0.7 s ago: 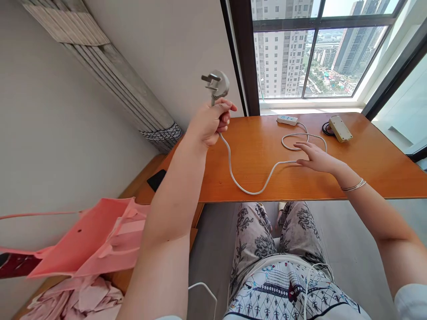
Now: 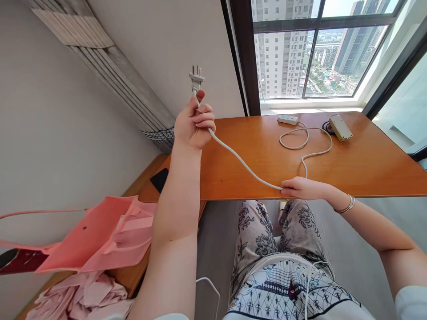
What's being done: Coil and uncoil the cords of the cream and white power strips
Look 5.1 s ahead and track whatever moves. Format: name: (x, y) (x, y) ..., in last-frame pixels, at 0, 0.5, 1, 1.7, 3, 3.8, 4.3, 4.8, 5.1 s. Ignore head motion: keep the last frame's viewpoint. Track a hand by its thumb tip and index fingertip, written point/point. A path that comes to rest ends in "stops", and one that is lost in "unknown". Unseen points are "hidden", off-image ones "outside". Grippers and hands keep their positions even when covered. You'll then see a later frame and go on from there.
white power strip with cord: (288, 119) (289, 119) (290, 119) (289, 118) (289, 119) (290, 123) (290, 123) (291, 127) (291, 127)
left hand: (200, 97)/(205, 93) (269, 141)/(265, 148) (271, 148)/(272, 151) (214, 142)/(225, 161) (263, 166)/(255, 184) (277, 167)/(275, 173) (267, 159)/(268, 165) (239, 150)/(248, 174) (250, 153)/(251, 171)
right hand: (280, 193)/(286, 197) (288, 148)/(285, 151) (269, 174)/(267, 153) (284, 192)/(274, 185) (288, 152)/(285, 145) (269, 169)/(270, 149) (266, 186)/(263, 162) (271, 163)/(268, 165) (280, 152)/(282, 162)

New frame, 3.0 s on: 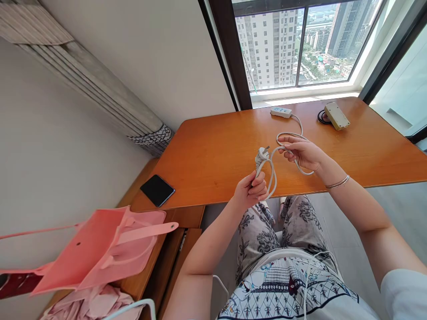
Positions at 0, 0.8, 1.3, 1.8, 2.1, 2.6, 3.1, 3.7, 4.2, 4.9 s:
white power strip with cord: (281, 112) (282, 116) (282, 116) (284, 121) stops
left hand: (258, 165)/(250, 184) (272, 164)/(271, 171) (260, 157)/(262, 164) (229, 150)/(241, 176) (242, 153)/(244, 172) (249, 159)/(249, 172) (246, 157)/(256, 169) (248, 161)/(256, 166) (252, 163)/(261, 165) (248, 157)/(262, 167)
right hand: (282, 148)/(279, 140) (263, 169)/(263, 147) (261, 187)/(256, 162) (264, 162)/(262, 163) (274, 149)/(277, 159) (271, 153)/(271, 156) (270, 159)/(270, 161) (273, 158)/(272, 155) (272, 156)/(270, 156) (280, 149)/(281, 150)

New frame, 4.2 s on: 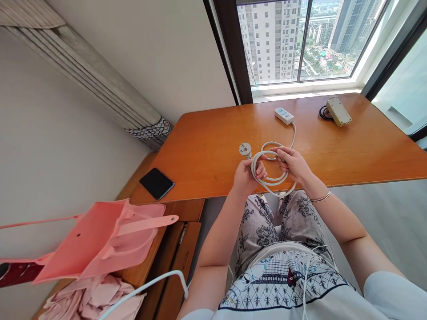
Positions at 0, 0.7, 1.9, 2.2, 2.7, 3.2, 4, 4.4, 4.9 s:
left hand: (253, 158)/(262, 159) (249, 151)/(262, 161) (259, 151)/(253, 168) (258, 153)/(254, 169) (258, 154)/(253, 170) (234, 150)/(239, 169) (252, 158)/(250, 175) (257, 160)/(250, 177) (263, 161)/(253, 177)
right hand: (273, 150)/(271, 151) (282, 144)/(282, 145) (284, 150)/(279, 154) (275, 151)/(272, 144) (275, 157)/(267, 154) unknown

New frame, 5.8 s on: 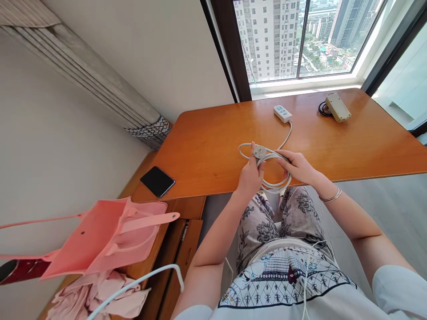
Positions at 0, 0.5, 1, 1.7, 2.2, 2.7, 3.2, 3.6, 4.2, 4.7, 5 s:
white power strip with cord: (283, 114) (283, 114) (283, 117) (282, 118) (281, 116) (276, 119) (272, 123) (269, 128) (257, 141) (257, 152) (261, 165)
left hand: (266, 161)/(261, 150) (259, 158)/(257, 153) (267, 157)/(268, 160) (251, 146)/(258, 156) (227, 143)/(237, 152) (263, 154)/(263, 164) (267, 165)/(260, 163) (266, 162)/(268, 154) (277, 158)/(271, 162) (231, 122)/(244, 144) (214, 126)/(234, 146)
right hand: (274, 160)/(267, 155) (274, 161)/(266, 156) (274, 153)/(267, 150) (280, 163)/(271, 153) (283, 165)/(276, 172) (277, 163)/(277, 152) (278, 171)/(278, 166) (282, 174)/(282, 172) (287, 162)/(279, 152) (282, 154)/(275, 172) (273, 157)/(254, 164)

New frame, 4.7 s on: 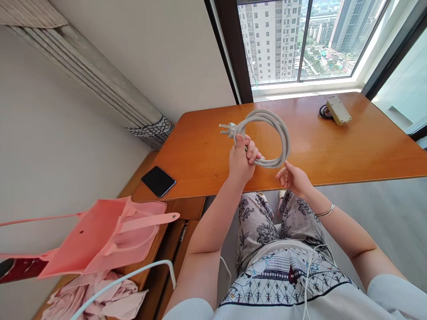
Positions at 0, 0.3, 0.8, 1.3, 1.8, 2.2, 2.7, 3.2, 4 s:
white power strip with cord: (259, 153) (263, 165) (297, 152) (296, 156) (290, 156) (290, 157) (286, 160) (282, 165) (281, 168)
left hand: (234, 122)/(246, 144) (217, 126)/(237, 146) (220, 135)/(234, 151) (255, 142)/(256, 158) (273, 148)/(269, 162) (287, 168)/(270, 160) (271, 149)/(268, 161) (270, 148)/(268, 165) (267, 154)/(273, 157)
right hand: (284, 155)/(276, 173) (274, 158)/(255, 165) (289, 155)/(285, 146) (289, 160)/(292, 143) (282, 151)/(291, 142) (284, 153)/(290, 141) (287, 155)/(291, 138) (286, 151)/(288, 146) (291, 149)/(281, 146)

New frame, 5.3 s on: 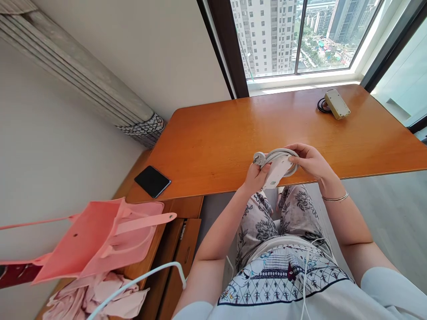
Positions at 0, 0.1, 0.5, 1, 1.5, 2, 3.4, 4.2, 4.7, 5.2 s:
white power strip with cord: (278, 171) (276, 170) (274, 173) (277, 169) (295, 152) (287, 158) (348, 126) (360, 124) (369, 123) (369, 123)
left hand: (269, 163)/(274, 160) (269, 163)/(273, 160) (273, 167)/(273, 160) (263, 155)/(270, 158) (257, 149)/(258, 163) unknown
right hand: (285, 159)/(282, 150) (286, 160)/(282, 151) (283, 162)/(284, 158) (295, 143)/(286, 143) (310, 137)/(302, 137) (299, 146)/(285, 154) (354, 119)/(336, 129) unknown

